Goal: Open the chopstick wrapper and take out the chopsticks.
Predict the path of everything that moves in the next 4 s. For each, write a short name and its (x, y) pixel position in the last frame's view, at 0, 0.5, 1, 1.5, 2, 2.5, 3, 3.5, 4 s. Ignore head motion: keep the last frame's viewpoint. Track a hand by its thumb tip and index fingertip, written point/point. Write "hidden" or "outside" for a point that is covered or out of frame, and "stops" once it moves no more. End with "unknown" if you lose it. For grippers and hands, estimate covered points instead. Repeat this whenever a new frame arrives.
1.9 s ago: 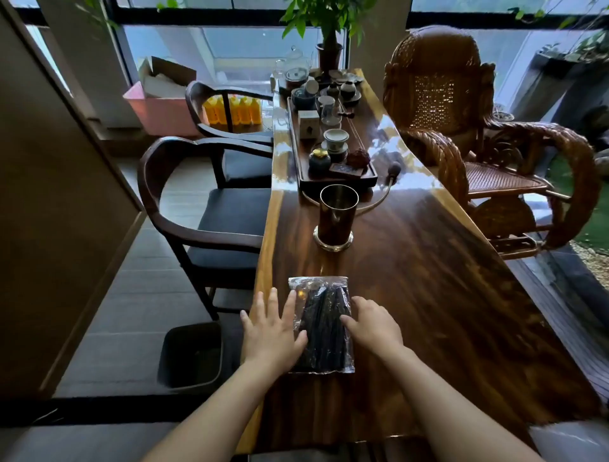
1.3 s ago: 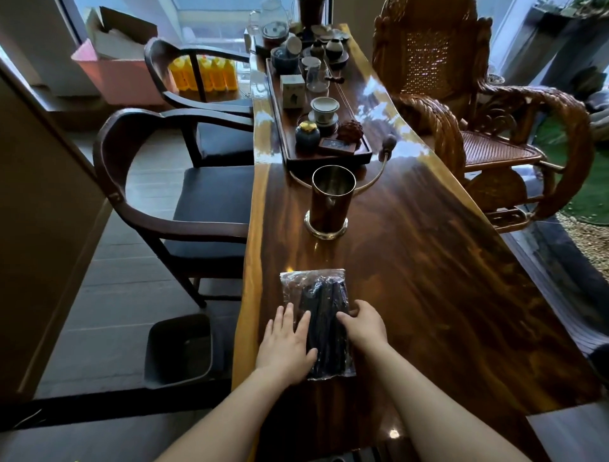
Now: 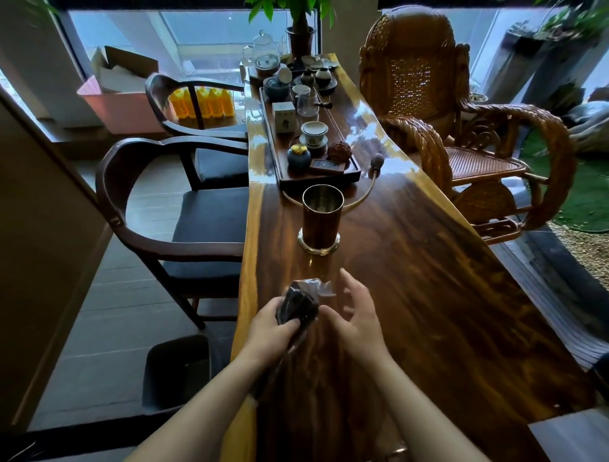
clear plastic chopstick wrapper: (290, 329) (280, 352) (266, 371) (249, 370) (250, 364) (312, 330) (296, 329) (288, 340) (278, 326)
bundle of black chopsticks: (284, 338) (277, 362) (252, 391) (232, 404) (226, 401) (323, 345) (292, 355) (283, 358) (276, 338)
left hand: (300, 319)/(301, 305) (309, 324)/(305, 291) (289, 345)/(292, 327) (264, 342)/(270, 321) (257, 342)/(267, 317) (269, 302)/(264, 296) (285, 293)/(289, 291) (259, 308)/(262, 309) (255, 331)/(268, 280)
right hand: (321, 311)/(330, 276) (296, 296)/(299, 304) (300, 293)/(307, 259) (313, 288)/(318, 286) (306, 277)/(310, 282) (287, 278)/(293, 292) (327, 270)/(342, 283) (302, 255)/(309, 253) (280, 248)/(288, 252)

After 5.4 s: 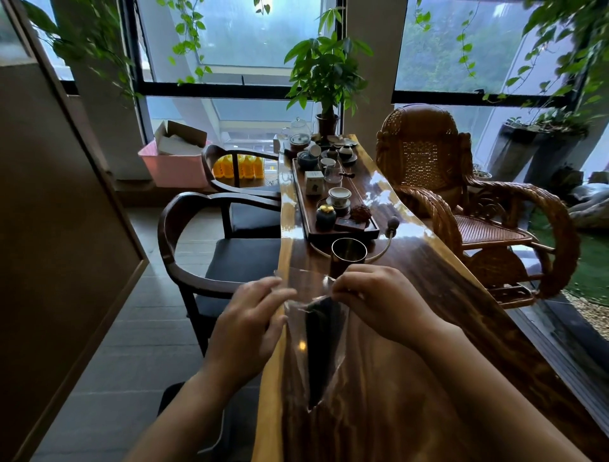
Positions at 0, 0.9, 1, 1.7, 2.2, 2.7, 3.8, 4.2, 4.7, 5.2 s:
clear plastic chopstick wrapper: (319, 335) (316, 297) (305, 293) (299, 282) (297, 266) (308, 258) (406, 255) (410, 257) (406, 248) (408, 243)
bundle of black chopsticks: (321, 348) (322, 314) (314, 310) (312, 305) (314, 293) (327, 293) (398, 291) (415, 297) (418, 288) (418, 282)
left hand: (289, 319)/(287, 287) (331, 331)/(318, 305) (326, 323)/(309, 300) (307, 290)/(307, 278) (305, 269)/(311, 266) (310, 262)/(313, 255) (385, 246)/(403, 248) (366, 243)/(386, 250) (351, 244)/(357, 246) (367, 243)/(384, 260)
right hand: (335, 293)/(332, 292) (318, 243)/(316, 213) (350, 254)/(355, 239) (352, 269)/(349, 265) (376, 288)/(367, 286) (374, 289)/(376, 289) (461, 276)/(452, 275) (471, 270)/(464, 268) (472, 263)/(464, 262) (466, 259)/(459, 255)

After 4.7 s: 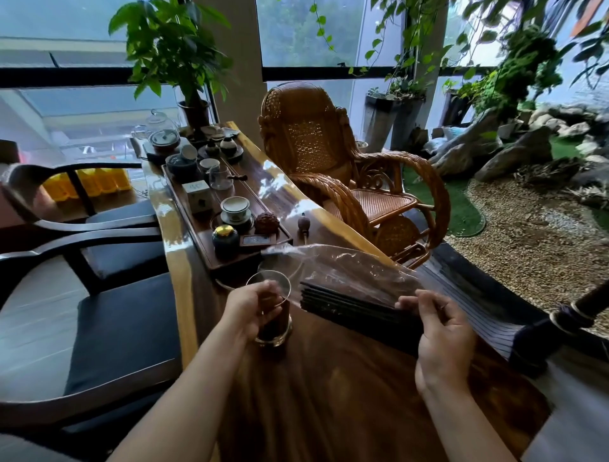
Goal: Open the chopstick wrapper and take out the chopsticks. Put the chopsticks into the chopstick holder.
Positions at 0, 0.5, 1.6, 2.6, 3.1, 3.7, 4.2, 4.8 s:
clear plastic chopstick wrapper: (344, 289) (345, 280) (325, 269) (313, 258) (293, 243) (314, 240) (365, 258) (365, 319)
bundle of black chopsticks: (360, 314) (356, 304) (331, 289) (323, 282) (272, 286) stops
left hand: (271, 286)/(279, 287) (291, 284)/(315, 293) (316, 276)/(331, 274) (300, 268)/(323, 267) (283, 272)/(308, 275) (303, 267)/(320, 271) (355, 280)/(354, 282) (353, 324)/(342, 322)
right hand: (424, 293)/(414, 292) (413, 286)/(405, 284) (372, 244)/(366, 245) (366, 264)/(364, 257) (331, 223)/(330, 218) (375, 227)/(369, 227) (451, 274)/(451, 266) (428, 372)/(434, 373)

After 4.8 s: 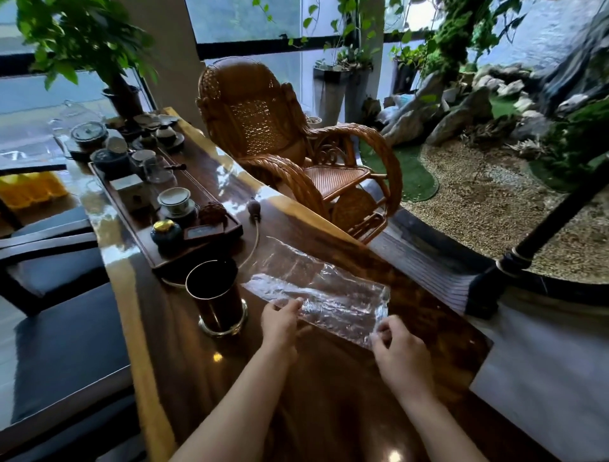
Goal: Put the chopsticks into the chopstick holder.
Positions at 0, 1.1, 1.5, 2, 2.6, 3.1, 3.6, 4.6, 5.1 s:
clear plastic chopstick wrapper: (322, 293) (305, 346) (308, 353) stops
bundle of black chopsticks: (215, 278) (215, 278) (215, 278) (218, 271) (219, 270) (197, 268) stops
left hand: (300, 301)/(291, 301) (244, 327)/(228, 312) (224, 298)/(188, 258) (220, 275)/(214, 257) (220, 256)/(218, 258) (197, 250)/(201, 250) (207, 247)/(208, 240) (202, 253)/(197, 243) (205, 252)/(201, 242)
right hand: (372, 335)/(377, 334) (296, 344)/(299, 348) (240, 287)/(242, 280) (231, 253)/(231, 247) (239, 258)/(236, 258) (238, 261)/(235, 262) (219, 245)/(217, 242) (206, 252)/(207, 244) (213, 241)/(211, 234)

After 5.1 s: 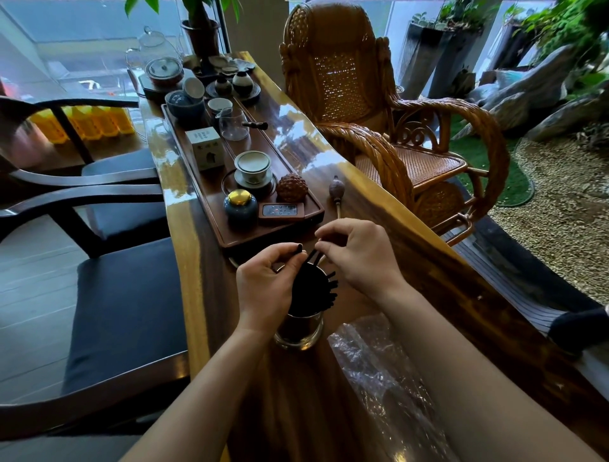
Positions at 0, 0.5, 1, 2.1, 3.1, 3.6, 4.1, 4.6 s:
pair of black chopsticks: hidden (308, 250) (276, 257) (281, 242) (346, 260) hidden hidden hidden
left hand: (305, 257)/(302, 243) (312, 252)/(310, 238) (272, 237)/(266, 224) (269, 223)/(264, 209) (243, 282)/(236, 268) (285, 329)/(264, 278) (301, 327)/(278, 263) (308, 319)/(285, 263)
right hand: (318, 244)/(316, 233) (328, 249)/(323, 234) (327, 257)/(322, 247) (339, 251)/(336, 244) (369, 247)/(368, 238) (314, 257)/(306, 255) (303, 268)/(301, 262) (281, 317)/(286, 293)

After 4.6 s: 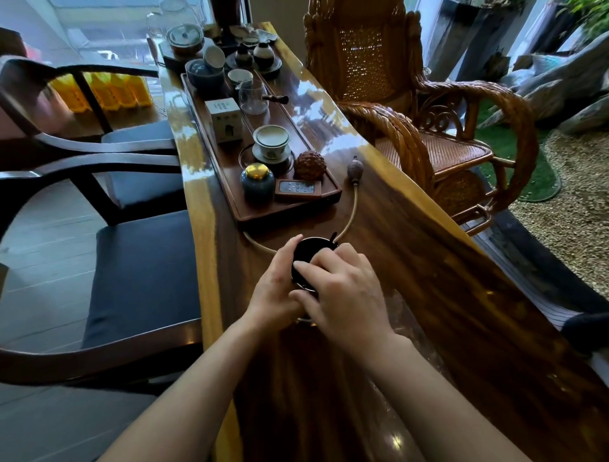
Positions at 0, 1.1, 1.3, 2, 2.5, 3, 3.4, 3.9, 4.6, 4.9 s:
few black chopsticks: hidden hidden hidden hidden hidden hidden (305, 239) (309, 234) (285, 228) (265, 220)
left hand: (322, 295)/(302, 238) (322, 254)/(328, 244) (312, 252)/(316, 241) (315, 260)/(318, 249) (330, 262)/(338, 249) (322, 254)/(327, 244) (314, 244)/(318, 238) (317, 236)/(321, 226) (278, 219)/(285, 208) (226, 202)/(229, 194)
right hand: (296, 290)/(303, 267) (333, 233)/(330, 229) (379, 256)/(373, 254) (353, 263)/(352, 259) (335, 242)/(334, 236) (333, 234)/(338, 226) (336, 222)/(336, 223) (322, 217)/(320, 217) (332, 246)/(329, 229) (322, 246)/(328, 217)

